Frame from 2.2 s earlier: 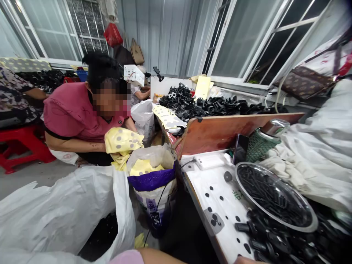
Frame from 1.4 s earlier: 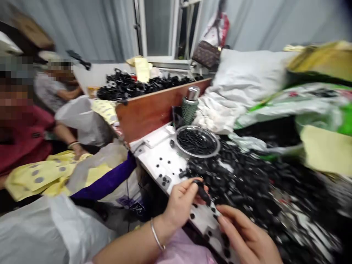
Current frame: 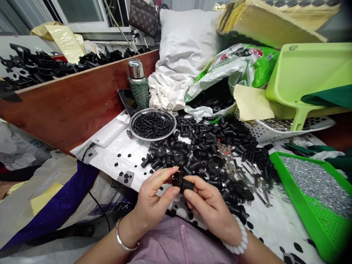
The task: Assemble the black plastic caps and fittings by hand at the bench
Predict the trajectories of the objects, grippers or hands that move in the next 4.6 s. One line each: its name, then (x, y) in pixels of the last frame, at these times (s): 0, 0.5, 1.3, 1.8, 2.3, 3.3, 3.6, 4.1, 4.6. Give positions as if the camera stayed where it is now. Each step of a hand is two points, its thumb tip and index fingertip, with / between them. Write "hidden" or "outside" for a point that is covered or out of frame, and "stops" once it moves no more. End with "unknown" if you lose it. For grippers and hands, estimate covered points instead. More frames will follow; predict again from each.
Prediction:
black plastic fitting with round cap: (181, 183) (188, 198) (196, 196) (188, 195) (193, 198) (187, 183) (185, 182) (186, 185) (184, 181)
left hand: (175, 187)/(177, 170) (193, 214)/(191, 188) (197, 207)/(198, 182) (180, 192)/(190, 182) (183, 203)/(193, 183) (179, 187)/(184, 171) (177, 188)/(181, 170) (178, 190)/(183, 171) (177, 184)/(180, 169)
right hand: (184, 190)/(179, 184) (189, 211)/(185, 209) (202, 197)/(197, 189) (192, 203)/(186, 192) (198, 204)/(191, 193) (187, 187)/(183, 184) (186, 183)/(182, 181) (188, 191)/(182, 187) (187, 186)/(183, 181)

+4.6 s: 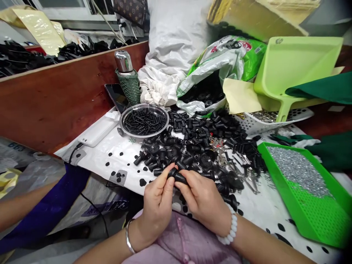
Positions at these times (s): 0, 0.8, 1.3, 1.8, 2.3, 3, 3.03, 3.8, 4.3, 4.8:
black plastic fitting with round cap: (177, 176) (185, 186) (176, 177) (177, 180) (183, 185) (194, 201) (194, 201) (192, 198) (191, 192) (192, 197)
left hand: (171, 180)/(173, 164) (175, 188)/(183, 171) (169, 177)/(173, 162) (170, 184)/(180, 168) (182, 195)/(189, 184) (189, 207)/(190, 212) (189, 207)/(190, 211) (189, 206)/(190, 212) (187, 199)/(192, 196) (186, 204)/(192, 202)
right hand: (180, 181)/(176, 176) (187, 168)/(178, 192) (180, 187)/(179, 186) (178, 190)/(173, 191) (187, 196)/(178, 190) (197, 208)/(180, 188) (197, 207)/(180, 188) (201, 214)/(186, 187) (190, 206)/(192, 184) (192, 216)/(185, 184)

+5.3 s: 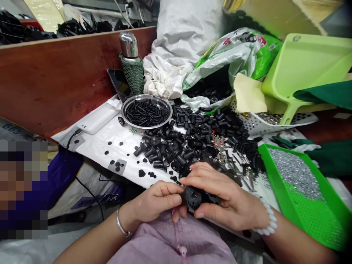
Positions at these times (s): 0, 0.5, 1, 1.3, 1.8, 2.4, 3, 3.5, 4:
black plastic fitting with round cap: (191, 197) (186, 197) (190, 205) (188, 221) (192, 197) (197, 188) (195, 191) (204, 195) (201, 194)
left hand: (185, 197)/(187, 213) (177, 194)/(184, 207) (184, 205)/(191, 216) (177, 215)/(187, 230) (183, 204)/(193, 203) (181, 198)/(182, 169) (196, 208)/(206, 177) (220, 218)/(218, 179) (202, 194)/(214, 179)
right hand: (198, 214)/(181, 183) (196, 199)/(188, 195) (204, 210)/(199, 212) (202, 227)/(195, 227) (210, 199)/(197, 176) (193, 199)/(184, 187) (197, 202)/(193, 202) (208, 206)/(197, 195) (199, 197)/(199, 190)

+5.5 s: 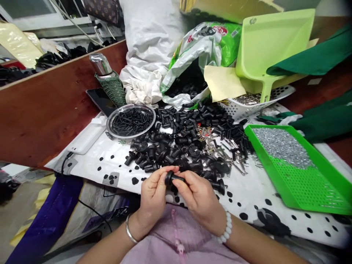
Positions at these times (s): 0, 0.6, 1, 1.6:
black plastic fitting with round cap: (173, 179) (173, 184) (174, 198) (169, 185)
left hand: (166, 172)/(174, 168) (175, 195)/(177, 171) (184, 219)/(183, 180) (161, 181)/(171, 173)
right hand: (177, 179)/(173, 180) (179, 182)/(173, 184) (179, 195)/(172, 189) (164, 192)/(159, 182)

